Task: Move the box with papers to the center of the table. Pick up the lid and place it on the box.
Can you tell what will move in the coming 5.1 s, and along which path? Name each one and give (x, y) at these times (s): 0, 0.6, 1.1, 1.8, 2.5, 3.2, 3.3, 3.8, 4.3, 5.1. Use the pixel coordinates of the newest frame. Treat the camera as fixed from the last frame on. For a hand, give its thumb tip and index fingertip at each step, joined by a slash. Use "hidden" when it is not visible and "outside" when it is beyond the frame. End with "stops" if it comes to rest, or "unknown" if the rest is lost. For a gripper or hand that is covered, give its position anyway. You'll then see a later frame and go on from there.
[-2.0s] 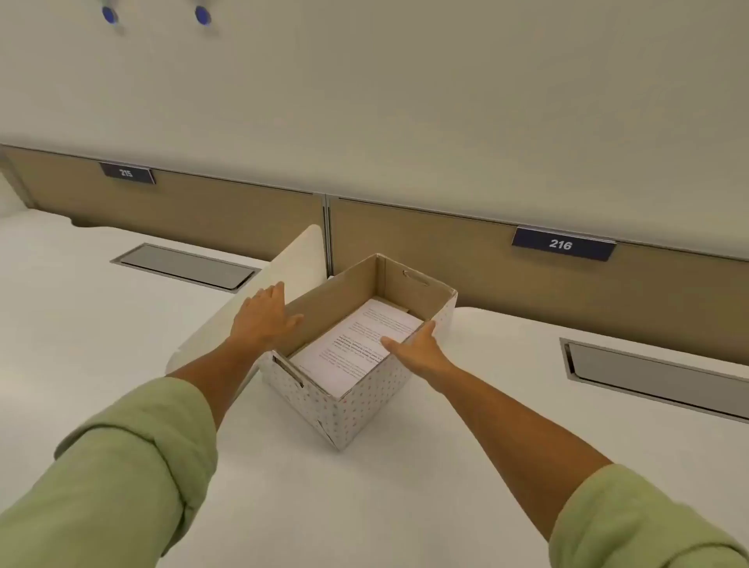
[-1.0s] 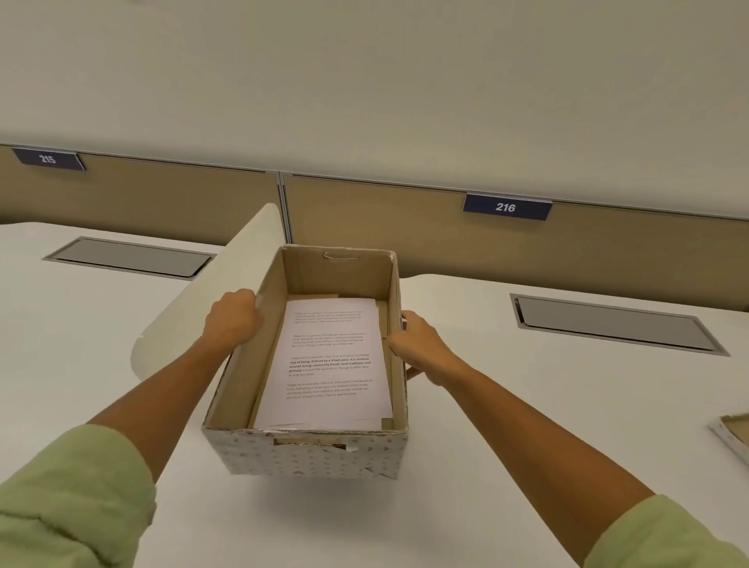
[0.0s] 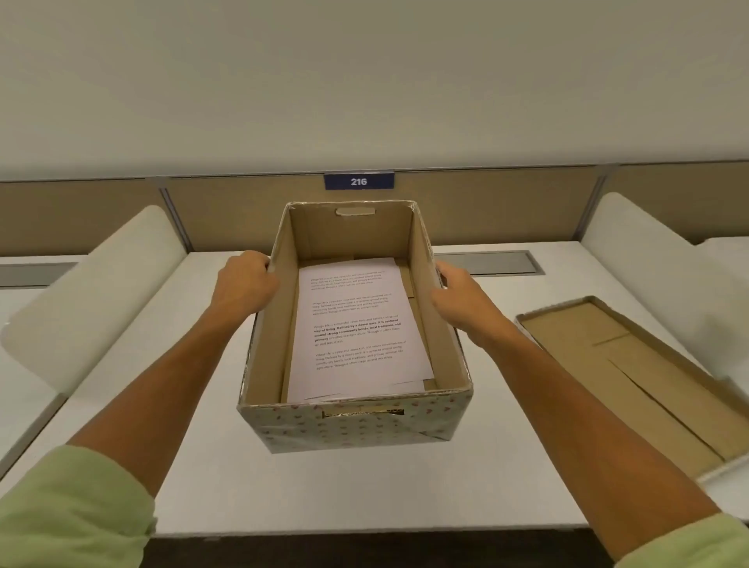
cardboard box with papers: (355, 328) (408, 360) (400, 367) (387, 372) stops
white box lid with pink hearts: (638, 384) (638, 384) (638, 384) (638, 384) (638, 384) (660, 380) (666, 378) (673, 298) outside (748, 475)
left hand: (269, 269)/(269, 286) (344, 310)/(344, 326) (338, 328)/(337, 336) (375, 316)/(363, 300) (558, 362)/(541, 339) (571, 407)/(552, 386) (573, 407)/(555, 385) (578, 429)/(566, 400) (598, 403)/(567, 374) (568, 438)/(554, 413)
right hand: (424, 287)/(417, 280) (468, 336)/(471, 313) (463, 352)/(470, 326) (492, 344)/(497, 334) (592, 388)/(594, 373) (609, 398)/(607, 408) (615, 392)/(615, 404) (687, 365)/(684, 359) outside outside

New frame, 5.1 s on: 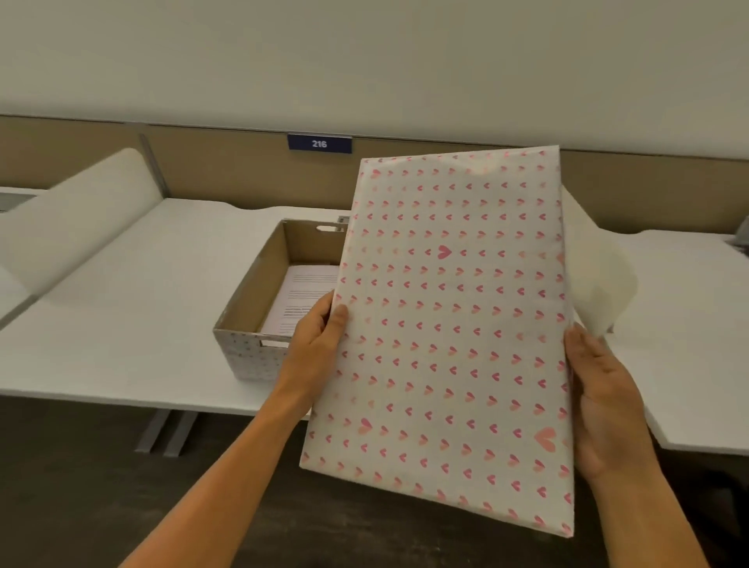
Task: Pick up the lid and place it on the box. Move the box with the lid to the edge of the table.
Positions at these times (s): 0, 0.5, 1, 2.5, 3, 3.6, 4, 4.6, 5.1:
white box lid with pink hearts: (451, 328) (349, 282) (302, 257) (309, 276) (306, 275) (303, 277) (299, 268) stops
left hand: (346, 304)/(355, 296) (252, 256)/(260, 240) (225, 225)/(229, 217) (251, 249)/(255, 246) (249, 250)/(253, 245) (253, 250)/(255, 245) (235, 267)/(242, 278) (226, 289)/(229, 298) (223, 289)/(225, 300)
right hand: (571, 335)/(541, 324) (438, 271)/(421, 265) (360, 243)/(356, 244) (356, 260)/(353, 261) (358, 260)/(350, 256) (358, 263)/(352, 261) (345, 284)/(345, 285) (331, 297)/(342, 309) (334, 297)/(346, 308)

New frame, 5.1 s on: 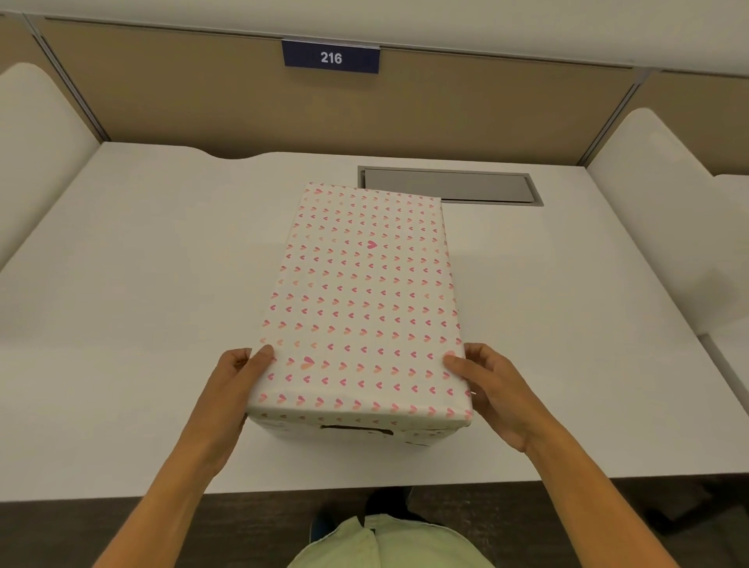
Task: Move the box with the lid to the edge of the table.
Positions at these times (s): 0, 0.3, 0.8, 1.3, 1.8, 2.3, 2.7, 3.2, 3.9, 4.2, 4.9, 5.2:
cardboard box with papers: (355, 433) (355, 433) (355, 433) (355, 433) (355, 433) (355, 433) (355, 433) (363, 417) stops
left hand: (269, 345)/(267, 351) (268, 373)/(263, 380) (272, 379)/(260, 386) (270, 386)/(258, 393) (271, 382)/(262, 391) (270, 383)/(264, 390) (273, 384)/(267, 388) (280, 379)/(273, 383) (325, 293)/(286, 249) (337, 272)/(313, 239) (327, 265)/(293, 233) (303, 252)/(286, 261)
right hand: (446, 356)/(445, 352) (448, 381)/(442, 397) (453, 396)/(446, 407) (450, 413)/(446, 423) (457, 428)/(446, 422) (460, 419)/(449, 429) (465, 421)/(449, 429) (465, 387)/(455, 388) (418, 304)/(448, 266) (396, 288)/(429, 250) (403, 284)/(441, 246) (420, 282)/(420, 293)

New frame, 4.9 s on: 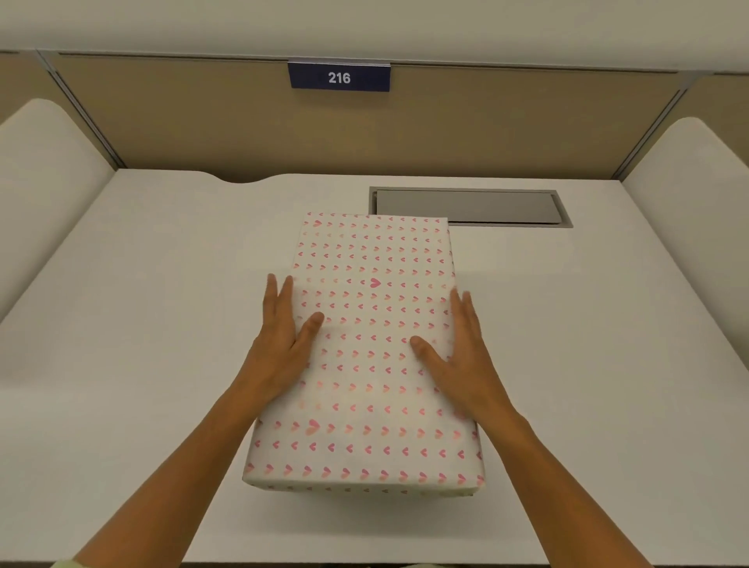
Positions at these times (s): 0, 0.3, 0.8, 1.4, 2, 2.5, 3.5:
cardboard box with papers: (363, 492) (363, 492) (334, 463) (299, 427) (53, 360) outside (20, 279)
white box lid with pink hearts: (370, 343) (370, 343) (368, 338) (306, 284) (88, 212) outside (35, 184)
left hand: (324, 315)/(290, 276) (300, 300)/(285, 302) (309, 308)/(305, 328) (228, 255)/(226, 283) (14, 169)/(40, 204) outside outside
right hand: (409, 335)/(453, 289) (429, 332)/(431, 336) (432, 340)/(421, 342) (380, 276)/(366, 282) (193, 194)/(211, 206) (56, 124)/(103, 148) (96, 163)/(119, 183)

